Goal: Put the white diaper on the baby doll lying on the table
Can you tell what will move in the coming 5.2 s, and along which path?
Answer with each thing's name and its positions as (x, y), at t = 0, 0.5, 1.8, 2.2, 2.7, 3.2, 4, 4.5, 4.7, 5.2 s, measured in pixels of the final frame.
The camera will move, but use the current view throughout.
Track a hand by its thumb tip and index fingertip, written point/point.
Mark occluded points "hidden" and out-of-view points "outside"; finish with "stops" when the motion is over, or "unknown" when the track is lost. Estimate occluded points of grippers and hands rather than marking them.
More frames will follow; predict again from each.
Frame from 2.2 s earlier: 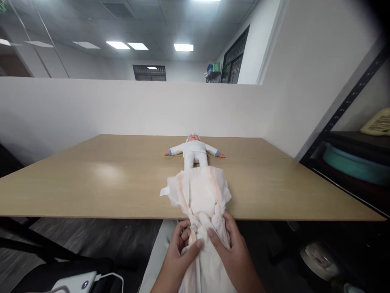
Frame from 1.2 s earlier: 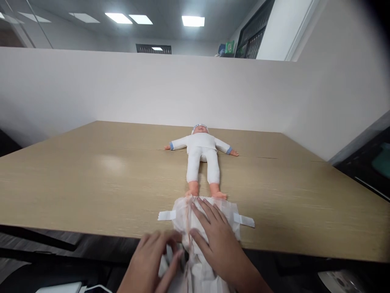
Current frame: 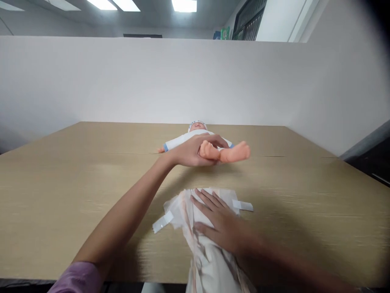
white diaper: (207, 240) (201, 185) (201, 184) (201, 184) (202, 185) (200, 153) (201, 168) (200, 170) stops
baby doll in white outfit: (204, 142) (209, 134) (199, 153) (199, 153) (200, 166) stops
left hand: (216, 164)/(227, 152) (214, 145)/(221, 132) (176, 199)/(190, 179) (173, 191)/(191, 180) (193, 199)/(195, 181) (194, 138)/(191, 143) (193, 143)/(191, 146) (221, 163)/(216, 156) (220, 164)/(215, 155) (217, 164)/(213, 150)
right hand: (196, 226)/(190, 199) (191, 159)/(191, 152) (230, 185)/(218, 185) (231, 184)/(220, 184) (217, 195)/(210, 181) (213, 141)/(213, 147) (227, 162)/(230, 163) (227, 168)/(233, 172) (228, 159)/(232, 166) (216, 164)/(212, 156)

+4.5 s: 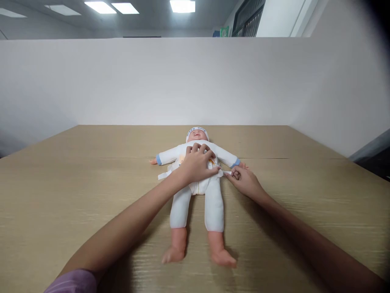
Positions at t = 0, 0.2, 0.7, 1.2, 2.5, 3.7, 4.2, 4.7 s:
left hand: (219, 168)/(214, 160) (219, 169)/(214, 159) (215, 169)/(211, 154) (174, 167)/(173, 161) (173, 154)/(166, 163) (183, 155)/(180, 152) (192, 198)/(190, 199) (196, 193)/(184, 196)
right hand: (227, 173)/(233, 177) (227, 164)/(232, 171) (214, 170)/(210, 161) (215, 179)/(209, 162) (176, 166)/(177, 172) (198, 155)/(199, 147) (206, 205)/(206, 206) (205, 201)/(202, 195)

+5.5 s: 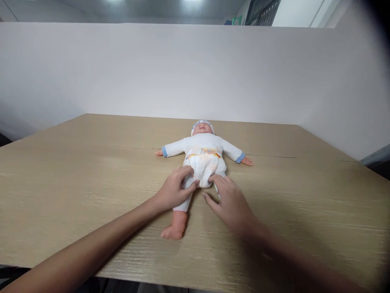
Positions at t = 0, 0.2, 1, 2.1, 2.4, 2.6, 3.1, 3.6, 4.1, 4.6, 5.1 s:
white diaper: (204, 167) (204, 167) (204, 169) (204, 169) (203, 169) (203, 168) (203, 168) (204, 169) (204, 170) (205, 169) (233, 206)
baby doll in white outfit: (204, 162) (204, 162) (204, 162) (204, 162) (204, 162) (204, 162) (204, 162) (204, 162) (204, 162) (204, 165) (227, 190)
left hand: (199, 181)/(192, 184) (199, 181)/(192, 180) (200, 181)/(195, 177) (194, 171)/(195, 177) (195, 171)/(194, 177) (194, 171)/(193, 178) (194, 173)/(193, 179) (190, 167)/(193, 154) (190, 162)/(200, 152) (183, 151)/(179, 143) (183, 168)/(168, 160)
right hand: (208, 192)/(208, 187) (208, 189)/(211, 187) (212, 184)/(211, 185) (214, 184)/(214, 184) (214, 184)/(216, 186) (214, 183)/(215, 182) (216, 181)/(215, 181) (221, 169)/(220, 153) (225, 166)/(218, 151) (225, 153)/(227, 150) (240, 165)/(235, 158)

